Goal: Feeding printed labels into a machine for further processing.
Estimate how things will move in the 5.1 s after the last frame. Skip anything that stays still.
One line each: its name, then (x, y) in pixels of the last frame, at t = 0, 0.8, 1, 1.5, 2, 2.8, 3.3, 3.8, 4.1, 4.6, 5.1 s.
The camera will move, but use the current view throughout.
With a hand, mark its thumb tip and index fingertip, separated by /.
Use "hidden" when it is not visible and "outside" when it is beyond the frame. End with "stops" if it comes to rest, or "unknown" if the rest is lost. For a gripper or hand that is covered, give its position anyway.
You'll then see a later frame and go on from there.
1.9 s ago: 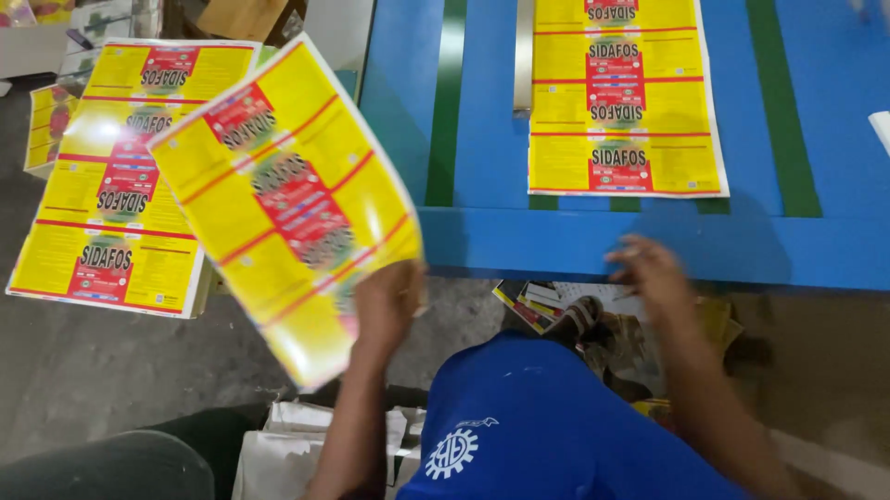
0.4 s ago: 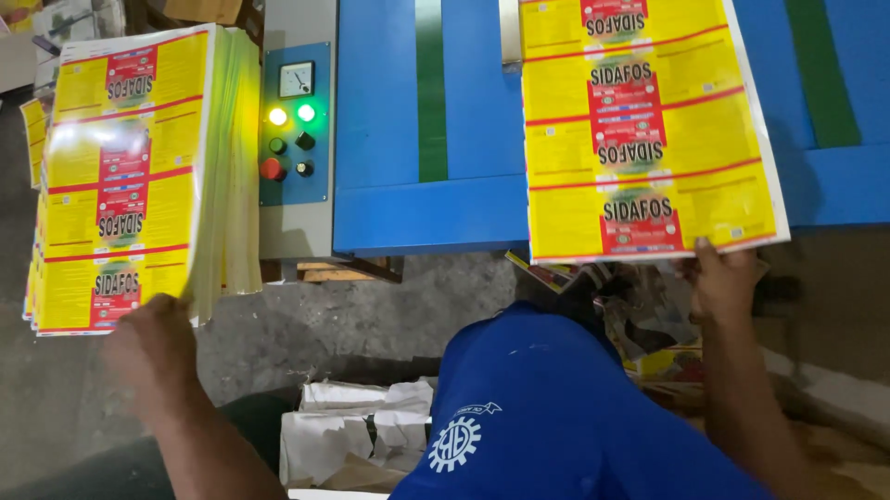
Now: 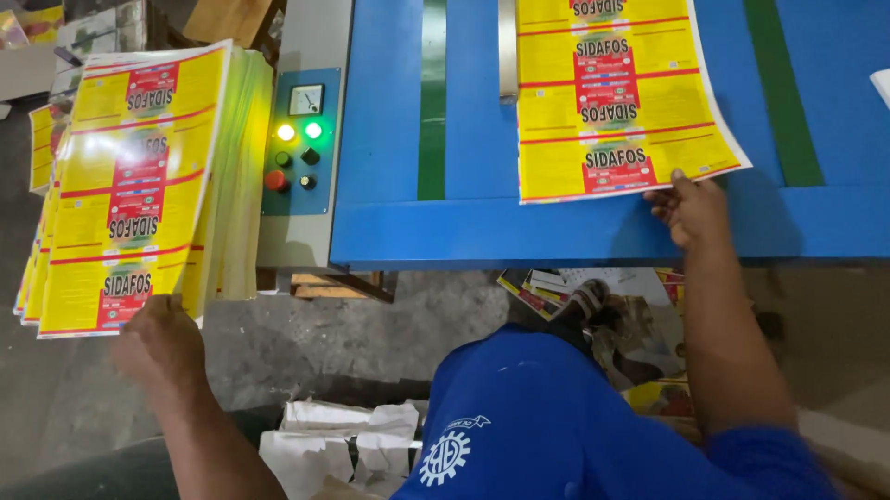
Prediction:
yellow SIDAFOS label sheet: (617, 76) (577, 5) (577, 5) hidden hidden hidden hidden hidden hidden hidden hidden
yellow SIDAFOS label sheet: (136, 183) (414, 213) (534, 174) (634, 174) (604, 88) (591, 10) (591, 10) hidden hidden hidden hidden
yellow SIDAFOS label sheet: hidden (103, 197) (103, 197) (124, 179) (115, 190) (380, 228) (580, 167) (619, 163) (612, 98) (602, 49) (602, 49)
yellow SIDAFOS label sheet: hidden hidden hidden hidden hidden (115, 196) (115, 196) (129, 169) (140, 186) (185, 204) (389, 211)
left hand: (174, 303)/(173, 318) (421, 249)/(405, 220) (231, 267)/(211, 264) (174, 294)/(166, 311) (172, 310)/(170, 319) (515, 268)/(501, 255) (216, 299)/(148, 308) (199, 301)/(188, 308) (214, 299)/(198, 312) (316, 275)/(317, 276) (554, 399)/(582, 351)
right hand: (676, 176)/(671, 170) (570, 262)/(564, 262) (654, 269)/(652, 262) (723, 302)/(726, 290) (671, 181)/(668, 174) (511, 284)/(509, 287) (674, 281)/(683, 261) (682, 275)/(690, 260) (665, 192)/(671, 177) (538, 236)/(533, 228) (533, 231)/(529, 227)

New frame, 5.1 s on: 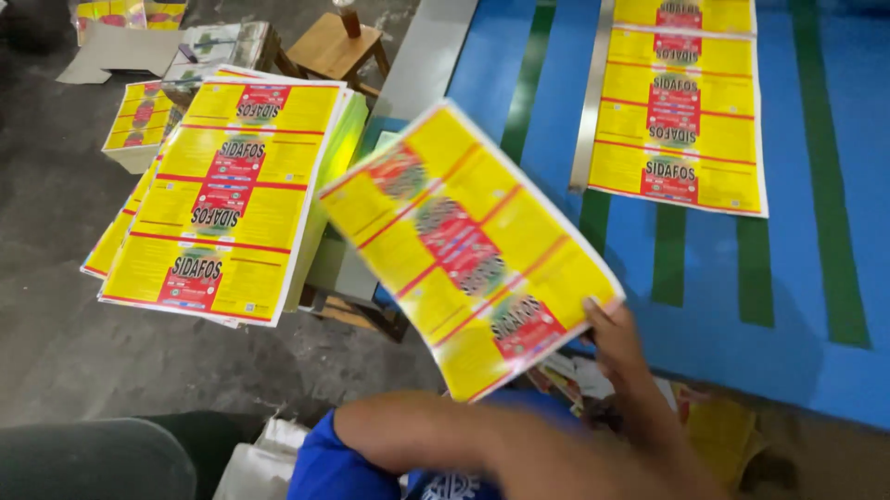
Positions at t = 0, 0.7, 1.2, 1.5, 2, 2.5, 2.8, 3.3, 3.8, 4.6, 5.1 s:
yellow SIDAFOS label sheet: (464, 250) (689, 265) (691, 217) (696, 170) (710, 122) (710, 122) hidden hidden hidden hidden hidden
yellow SIDAFOS label sheet: (229, 192) (229, 192) (229, 192) (291, 173) (313, 185) (517, 237) (684, 236) (700, 198) (700, 151) (700, 151) hidden
yellow SIDAFOS label sheet: hidden hidden hidden hidden hidden (275, 169) (275, 169) (271, 167) (353, 206) (706, 210) (751, 199)
yellow SIDAFOS label sheet: hidden hidden hidden hidden hidden hidden hidden hidden (224, 222) (224, 222) (302, 169)
left hand: (610, 469)/(647, 429) (464, 329)/(471, 331) (310, 284)/(265, 272) (277, 288)/(270, 304) (327, 260)/(322, 265) (547, 295)/(537, 275) (369, 272)/(327, 252) (298, 273)/(290, 288) (425, 279)/(421, 283) (335, 267)/(285, 252) (307, 266)/(296, 280)
right hand: (587, 305)/(584, 300) (768, 405)/(781, 391) (749, 322)/(756, 312) (752, 248)/(755, 241) (635, 297)/(634, 285) (590, 321)/(582, 327) (735, 352)/(741, 338) (729, 292)/(731, 284) (626, 296)/(626, 283) (734, 358)/(733, 351) (752, 341)/(752, 332)

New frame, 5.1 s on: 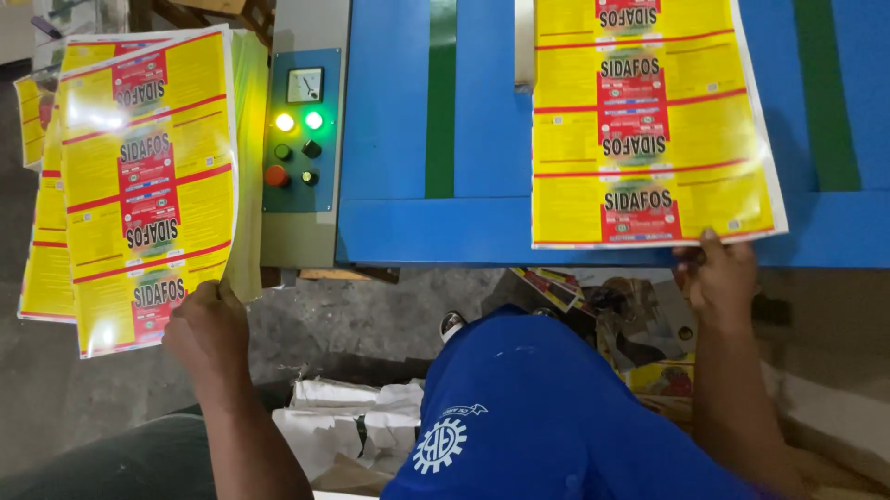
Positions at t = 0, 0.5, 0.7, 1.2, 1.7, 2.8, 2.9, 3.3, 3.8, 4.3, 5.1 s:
yellow SIDAFOS label sheet: (642, 111) (642, 44) (642, 44) (642, 44) (642, 44) hidden hidden hidden hidden hidden hidden
yellow SIDAFOS label sheet: (150, 192) (206, 218) (304, 185) (522, 163) (655, 154) (630, 11) (630, 11) (630, 11) (630, 11) hidden hidden
yellow SIDAFOS label sheet: hidden (92, 222) (92, 222) (92, 222) (92, 222) (268, 234) (317, 223) (499, 155) (661, 153) (639, 93) outside
yellow SIDAFOS label sheet: hidden hidden hidden hidden hidden (106, 201) (106, 201) (106, 201) (106, 201) (132, 182) (333, 200)
left hand: (224, 283)/(218, 301) (315, 271)/(312, 272) (436, 217)/(431, 224) (365, 249)/(348, 218) (208, 311)/(184, 312) (407, 254)/(404, 261) (468, 234)/(463, 240) (369, 241)/(357, 219) (211, 309)/(183, 306) (178, 325)/(181, 341) (484, 228)/(476, 233)
right hand: (705, 229)/(705, 219) (641, 215)/(639, 201) (512, 267)/(512, 231) (618, 260)/(613, 260) (714, 284)/(714, 275) (525, 259)/(523, 240) (494, 287)/(493, 247) (609, 252)/(605, 250) (726, 285)/(725, 274) (688, 205)/(688, 195) (493, 279)/(489, 250)

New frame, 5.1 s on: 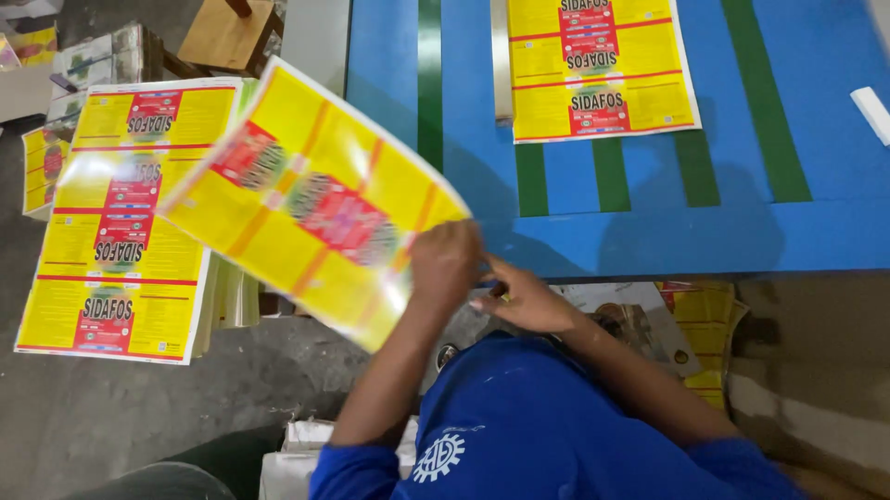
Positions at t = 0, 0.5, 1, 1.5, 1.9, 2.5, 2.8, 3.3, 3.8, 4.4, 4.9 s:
yellow SIDAFOS label sheet: (325, 208) (552, 158) (614, 150) (605, 86) (599, 42) (599, 42) hidden hidden hidden hidden hidden
yellow SIDAFOS label sheet: (125, 215) (125, 215) (125, 215) (135, 206) (230, 233) (491, 173) (624, 148) (598, 123) (568, 33) stops
yellow SIDAFOS label sheet: hidden hidden hidden hidden (125, 191) (125, 191) (125, 191) (126, 187) (143, 212) (424, 192) (639, 169)
left hand: (473, 241)/(466, 246) (282, 272)/(252, 262) (196, 326)/(180, 336) (169, 332)/(170, 351) (352, 291)/(347, 298) (354, 250)/(341, 234) (239, 307)/(165, 314) (178, 325)/(179, 343) (238, 303)/(241, 313) (429, 247)/(411, 227) (221, 309)/(170, 313)
right hand: (484, 292)/(480, 265) (643, 266)/(642, 263) (684, 277)/(685, 268) (657, 175)/(653, 170) (539, 262)/(535, 247) (607, 261)/(602, 264) (708, 281)/(709, 275) (672, 239)/(668, 231) (614, 224)/(612, 209) (551, 262)/(544, 265) (704, 296)/(706, 289)

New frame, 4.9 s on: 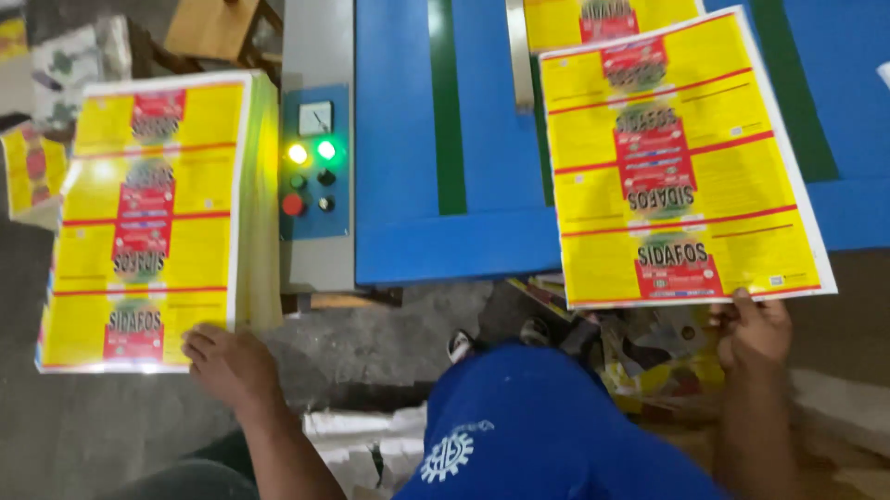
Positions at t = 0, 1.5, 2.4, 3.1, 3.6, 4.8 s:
yellow SIDAFOS label sheet: (667, 161) (622, 21) hidden hidden hidden hidden
yellow SIDAFOS label sheet: (147, 219) (448, 226) (714, 146) (702, 41) (702, 41) hidden
yellow SIDAFOS label sheet: hidden (154, 252) (160, 217) (212, 237) (435, 220) (637, 103)
yellow SIDAFOS label sheet: hidden hidden hidden (157, 258) (157, 258) (158, 228)
left hand: (246, 325)/(195, 332) (524, 259)/(509, 229) (202, 347)/(202, 354) (311, 308)/(309, 308) (529, 249)/(507, 226) (198, 358)/(206, 368)
right hand: (736, 288)/(738, 280) (548, 268)/(542, 267) (720, 272)/(717, 259) (641, 226)/(637, 215) (557, 260)/(549, 257) (701, 199)/(697, 190)

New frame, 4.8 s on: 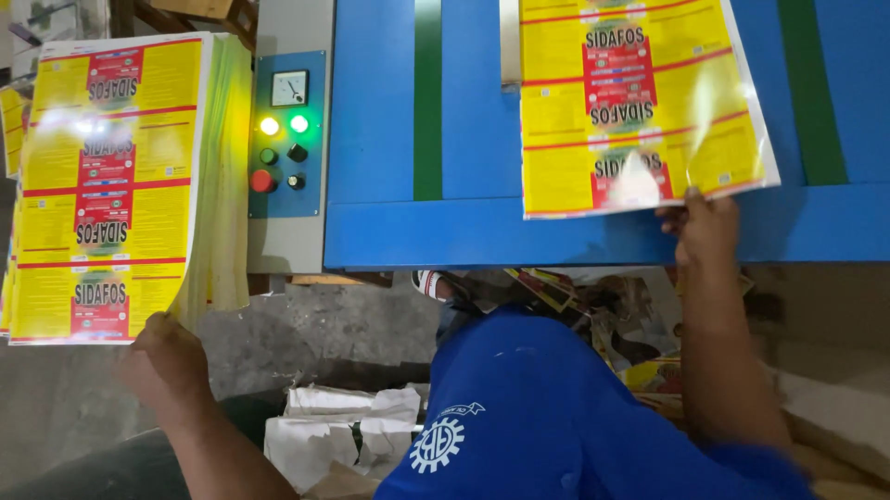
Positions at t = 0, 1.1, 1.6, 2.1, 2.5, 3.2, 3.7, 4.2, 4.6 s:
yellow SIDAFOS label sheet: (631, 81) outside hidden hidden hidden hidden hidden hidden hidden
yellow SIDAFOS label sheet: (108, 186) (497, 148) (655, 134) (639, 78) outside outside hidden hidden hidden
yellow SIDAFOS label sheet: hidden (96, 178) (96, 178) (111, 183) (125, 193) (476, 174) (651, 148) (638, 72) (629, 14)
left hand: (163, 323)/(171, 333) (373, 232)/(367, 218) (185, 308)/(165, 312) (156, 307)/(161, 326) (216, 297)/(219, 302) (436, 236)/(426, 210) (192, 311)/(156, 308) (160, 309)/(162, 323) (180, 304)/(183, 304)
right hand: (690, 187)/(687, 178) (605, 241)/(600, 245) (725, 273)/(727, 262) (687, 188)/(686, 176) (665, 176)/(666, 164) (597, 246)/(586, 249) (735, 275)/(736, 260) (701, 181)/(702, 168) (661, 182)/(664, 169)

